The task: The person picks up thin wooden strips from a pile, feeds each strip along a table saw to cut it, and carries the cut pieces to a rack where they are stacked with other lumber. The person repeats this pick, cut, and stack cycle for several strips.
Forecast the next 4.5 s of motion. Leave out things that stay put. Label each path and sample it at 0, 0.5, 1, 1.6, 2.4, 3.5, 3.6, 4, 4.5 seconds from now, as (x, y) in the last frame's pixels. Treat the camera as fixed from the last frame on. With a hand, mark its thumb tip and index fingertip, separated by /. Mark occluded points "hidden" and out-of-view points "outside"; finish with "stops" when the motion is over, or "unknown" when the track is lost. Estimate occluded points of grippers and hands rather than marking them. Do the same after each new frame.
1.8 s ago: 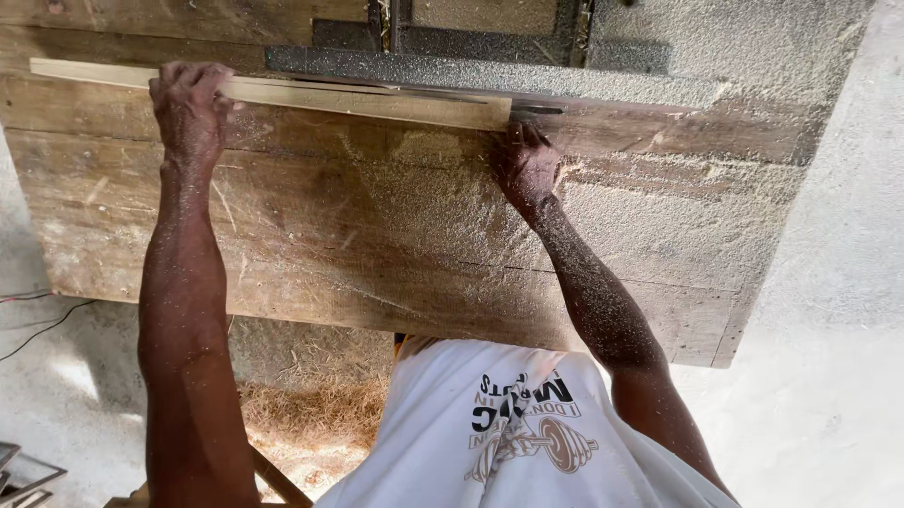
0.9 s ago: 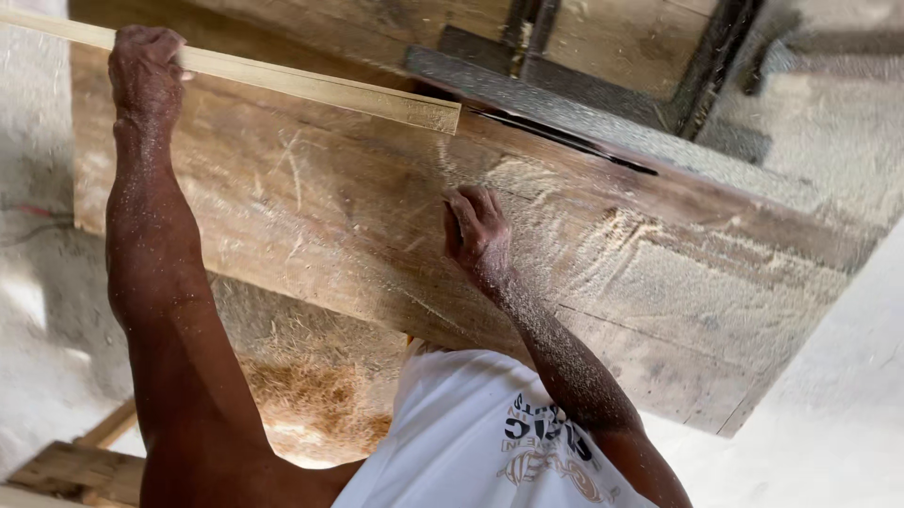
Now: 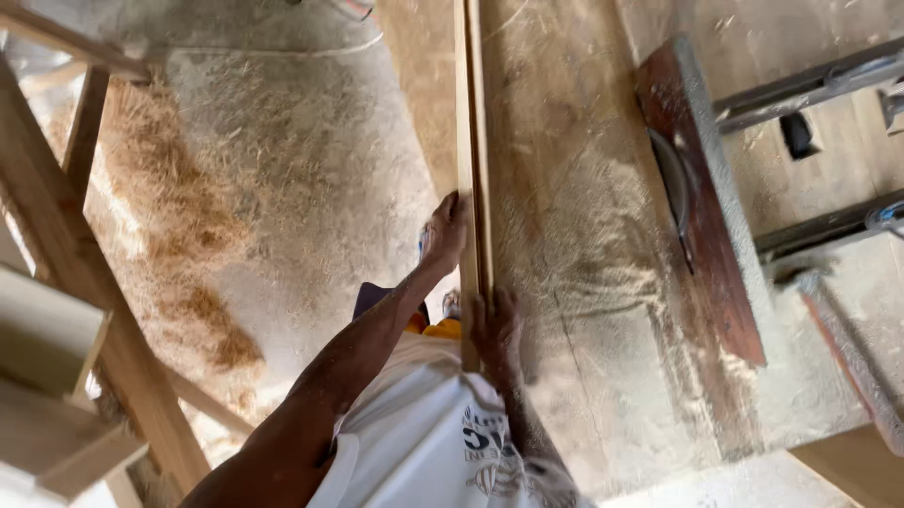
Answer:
long pale wooden strip: (465, 169) (275, 274) outside outside outside (673, 442) (682, 436) (681, 391) (671, 367)
thin pale wooden strip: (482, 162) (422, 199) outside outside outside hidden hidden hidden hidden
left hand: (469, 194)/(465, 192) (305, 311)/(319, 296) outside outside outside (681, 454)/(660, 418) (684, 438)/(668, 413) (683, 385)/(668, 360) (671, 349)/(654, 323)
right hand: (479, 305)/(483, 302) (484, 286)/(489, 283) (341, 488)/(328, 455) outside outside outside outside outside outside/(717, 504)

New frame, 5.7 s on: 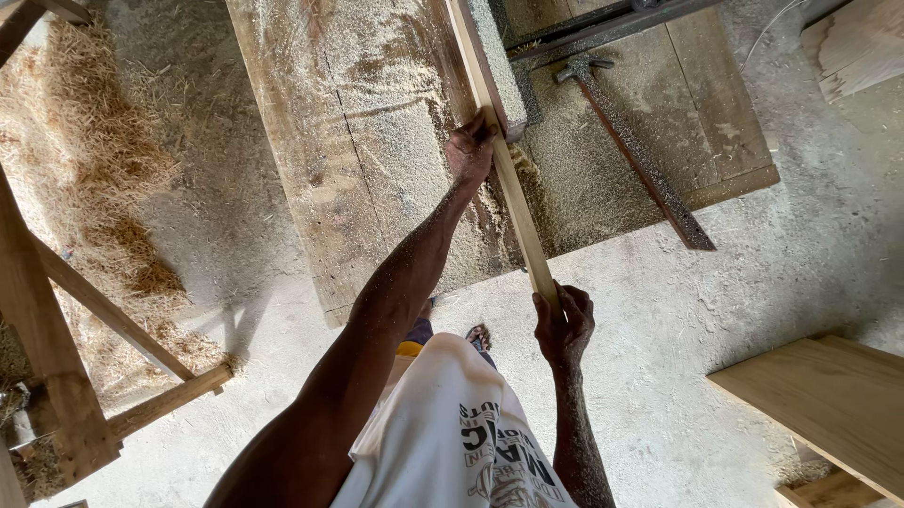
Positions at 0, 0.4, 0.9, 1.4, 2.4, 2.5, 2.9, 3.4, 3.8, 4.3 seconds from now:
long pale wooden strip: (500, 148) (497, 139) (491, 118) (487, 97) (479, 64) (481, 69) (484, 74) (482, 55) (476, 50) (443, 8)
left hand: (499, 116)/(490, 103) (513, 163)/(506, 151) (503, 134)/(508, 134) (513, 171)/(499, 153) (497, 115)/(492, 114) (498, 113)/(492, 111) (495, 101)/(487, 91) (486, 77)/(486, 56) (314, 81)/(319, 73) (312, 116)/(316, 104)
right hand: (538, 293)/(553, 283) (534, 277)/(548, 265) (525, 246)/(536, 248) (522, 219)/(531, 222) (501, 152)/(514, 158) (507, 170)/(526, 175) (510, 173)/(522, 178) (497, 139)/(511, 141) (491, 109)/(507, 105) (422, 140)/(415, 120)

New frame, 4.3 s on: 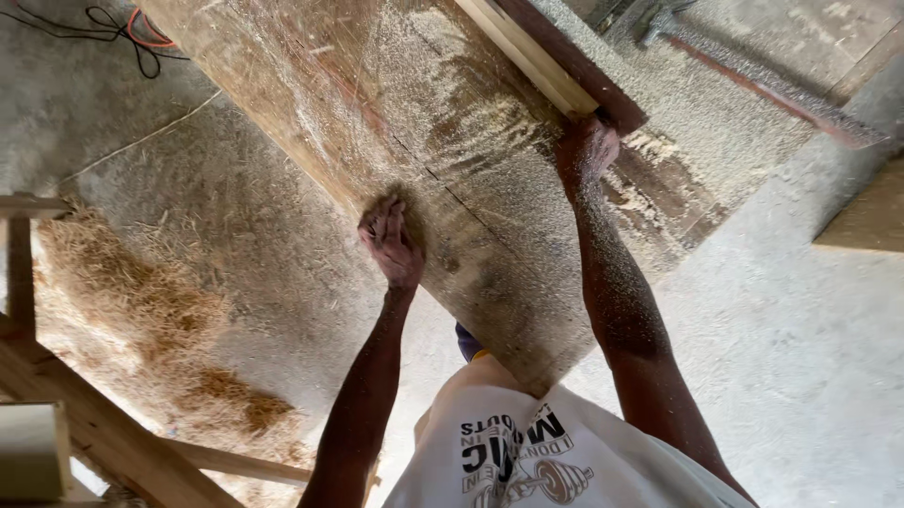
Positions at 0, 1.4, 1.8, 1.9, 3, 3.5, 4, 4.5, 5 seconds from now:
long pale wooden strip: (523, 51) outside outside outside outside outside (259, 23) (255, 129) (115, 321)
thin pale wooden strip: hidden hidden hidden hidden hidden hidden hidden (305, 71) (122, 225)
left hand: (404, 212)/(401, 199) outside outside outside outside outside (305, 83)/(307, 84) (250, 145)/(297, 147) (141, 355)/(166, 325)
right hand: (545, 186)/(537, 172) (523, 152)/(488, 149) (496, 158)/(472, 125) (493, 153)/(471, 119) (389, 55)/(389, 72) (294, 1)/outside (316, 124)/(327, 117) (407, 183)/(410, 190) (340, 227)/(346, 218)

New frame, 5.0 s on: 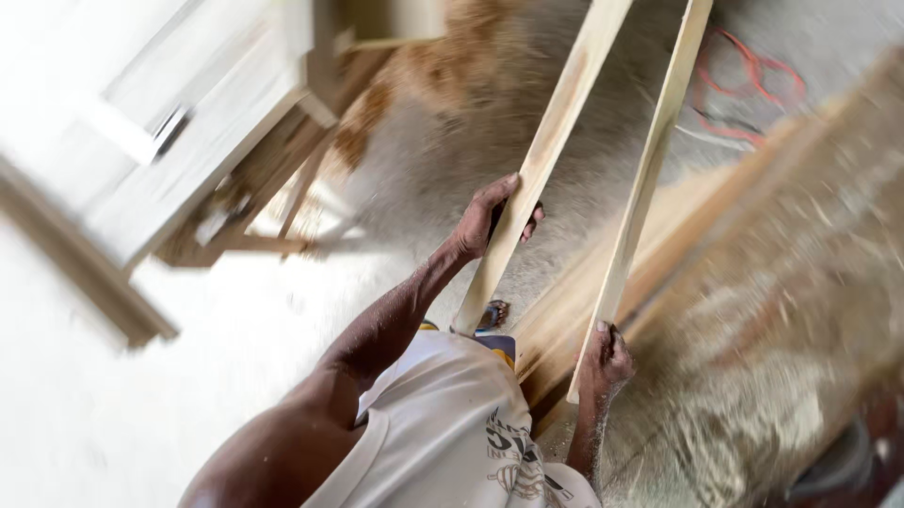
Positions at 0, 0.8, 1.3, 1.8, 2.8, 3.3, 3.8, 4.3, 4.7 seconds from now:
long pale wooden strip: (544, 155) (10, 370) (20, 285) (104, 166) hidden hidden hidden hidden hidden
thin pale wooden strip: (646, 183) (76, 250) (20, 230) (20, 230) hidden hidden hidden hidden hidden
left hand: (511, 176)/(531, 190) (30, 398)/(65, 373) (28, 302)/(42, 291) (139, 195)/(125, 186) (330, 446)/(343, 441) outside outside outside outside
right hand: (601, 325)/(603, 323) (187, 286)/(198, 264) (134, 261)/(140, 244) (169, 113)/(181, 89) outside outside outside outside outside

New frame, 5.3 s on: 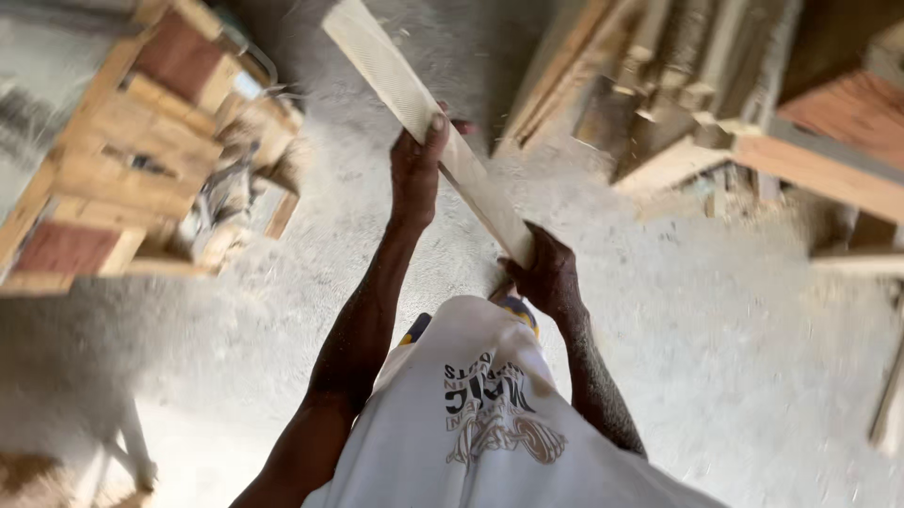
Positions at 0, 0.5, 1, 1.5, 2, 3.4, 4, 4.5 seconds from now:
greyish wooden slat: (431, 130) (265, 241) (115, 177) (53, 118) (46, 110) (33, 95) (16, 81) (18, 75)
left hand: (440, 120)/(447, 105) (232, 221)/(228, 214) (94, 161)/(87, 173) (76, 113)/(55, 115) (60, 100)/(25, 100) (39, 80)/(8, 78) (27, 69)/(5, 71) (23, 60)/(2, 62)
right hand: (499, 264)/(523, 222) (379, 297)/(370, 276) (276, 246)/(253, 226) (192, 190)/(186, 173) (159, 174)/(163, 155) (123, 149)/(129, 133) (111, 137)/(115, 122) (101, 127)/(113, 117)

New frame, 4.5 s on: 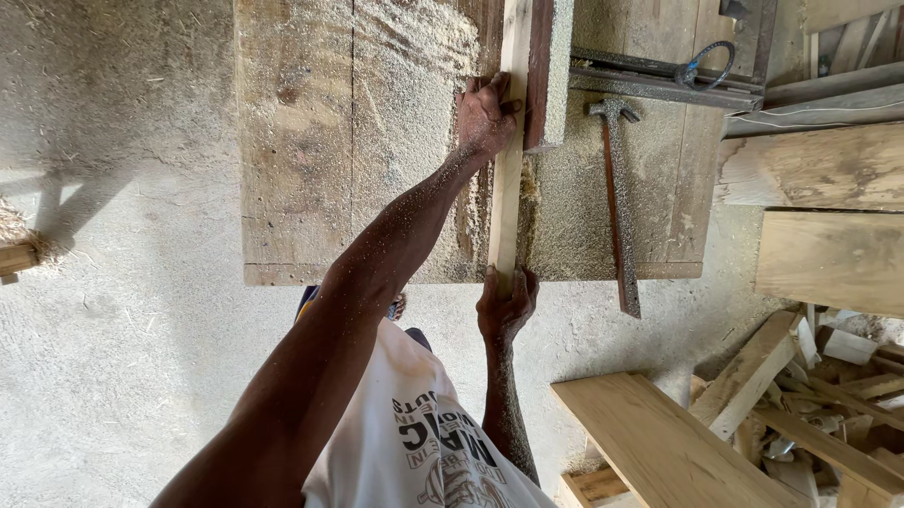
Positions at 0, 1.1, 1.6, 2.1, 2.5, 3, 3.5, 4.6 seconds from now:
greyish wooden slat: (510, 138) (518, 91) (518, 76) (515, 74) (516, 55) (514, 48) (513, 50) (512, 15)
left hand: (520, 100)/(508, 72) (469, 136)/(478, 121) (468, 96)/(493, 89) (517, 72)/(506, 57) (520, 39)/(510, 18) (399, 107)/(421, 101) (274, 65)/(253, 57) (264, 141)/(257, 122)
right hand: (492, 268)/(505, 268) (503, 220)/(516, 221) (501, 219)/(510, 231) (496, 211)/(489, 234) (497, 186)/(486, 206) (496, 159)/(493, 175) (496, 142)/(501, 152) (460, 168)/(439, 149)

